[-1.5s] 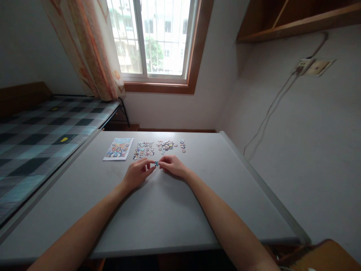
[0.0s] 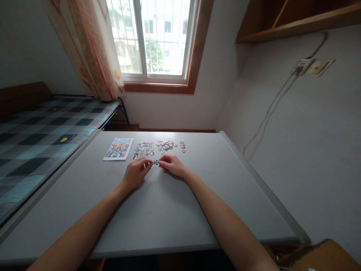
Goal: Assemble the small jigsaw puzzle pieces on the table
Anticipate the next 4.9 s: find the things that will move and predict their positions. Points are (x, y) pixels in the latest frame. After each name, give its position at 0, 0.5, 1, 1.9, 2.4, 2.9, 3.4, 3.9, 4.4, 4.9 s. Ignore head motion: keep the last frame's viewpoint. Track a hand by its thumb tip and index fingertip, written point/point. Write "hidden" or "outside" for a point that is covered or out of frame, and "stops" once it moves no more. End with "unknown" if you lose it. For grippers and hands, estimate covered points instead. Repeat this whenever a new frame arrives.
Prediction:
teal jigsaw piece: (156, 163) (156, 163) (157, 163) (156, 164) (155, 165) (156, 166) (177, 151) (185, 155) stops
right hand: (157, 163)/(159, 164) (157, 163)/(159, 165) (157, 163)/(159, 165) (157, 166)/(159, 167) (157, 168)/(158, 169) (156, 165)/(157, 165) (176, 150)/(177, 151) (187, 154)/(186, 154) (186, 154)/(186, 154) (184, 157)/(185, 155)

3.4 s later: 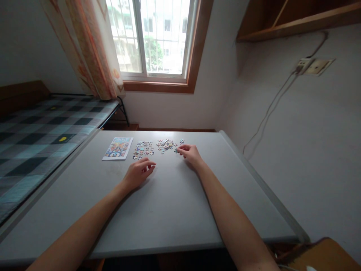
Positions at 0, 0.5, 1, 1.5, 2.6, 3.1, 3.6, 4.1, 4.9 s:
teal jigsaw piece: (177, 151) (185, 154) (184, 155) (184, 156) (184, 154) stops
right hand: (176, 150)/(177, 151) (187, 153)/(186, 153) (186, 153)/(185, 154) (184, 157)/(185, 154) (184, 155)/(185, 152) (184, 154)/(185, 152) (184, 153)/(185, 152) (185, 153)/(185, 151) (161, 162)/(159, 155)

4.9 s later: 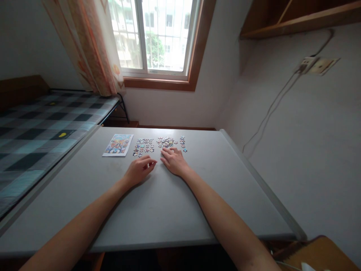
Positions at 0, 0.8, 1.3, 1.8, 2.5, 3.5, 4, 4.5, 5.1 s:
pale blue-green jigsaw piece: (163, 150) (165, 155) (164, 155) (155, 160) stops
left hand: (154, 165)/(157, 165) (154, 164)/(157, 165) (154, 164)/(156, 163) (153, 163)/(153, 163) (152, 162)/(153, 161) (154, 165)/(155, 158) (153, 164)/(154, 162) (153, 164)/(155, 163) (150, 159)/(151, 159)

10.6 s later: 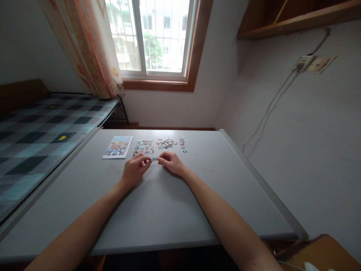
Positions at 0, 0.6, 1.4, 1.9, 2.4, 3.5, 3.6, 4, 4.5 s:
pale blue-green jigsaw piece: (155, 159) (155, 159) (155, 159) (155, 158) (155, 158) (155, 159) (155, 159) (156, 158) (190, 149)
right hand: (157, 159)/(158, 161) (157, 160)/(158, 162) (157, 159)/(158, 161) (157, 158)/(158, 162) (158, 158)/(158, 161) (158, 159)/(158, 161) (158, 159)/(158, 161) (159, 157)/(159, 159) (194, 146)/(193, 148)

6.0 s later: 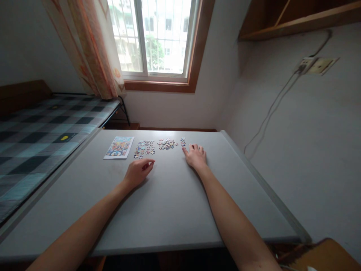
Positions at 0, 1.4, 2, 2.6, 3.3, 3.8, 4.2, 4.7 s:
pale blue-green jigsaw piece: (191, 145) (189, 139) (186, 138) stops
small multicolored jigsaw piece: hidden hidden hidden hidden hidden (171, 140) (171, 140) (163, 154)
right hand: (183, 148)/(189, 146) (180, 142)/(187, 139) (174, 147)/(176, 141) (166, 153)/(169, 145) (167, 153)/(168, 146) (171, 145)/(171, 139) (173, 144)/(170, 139) (161, 153)/(162, 149)

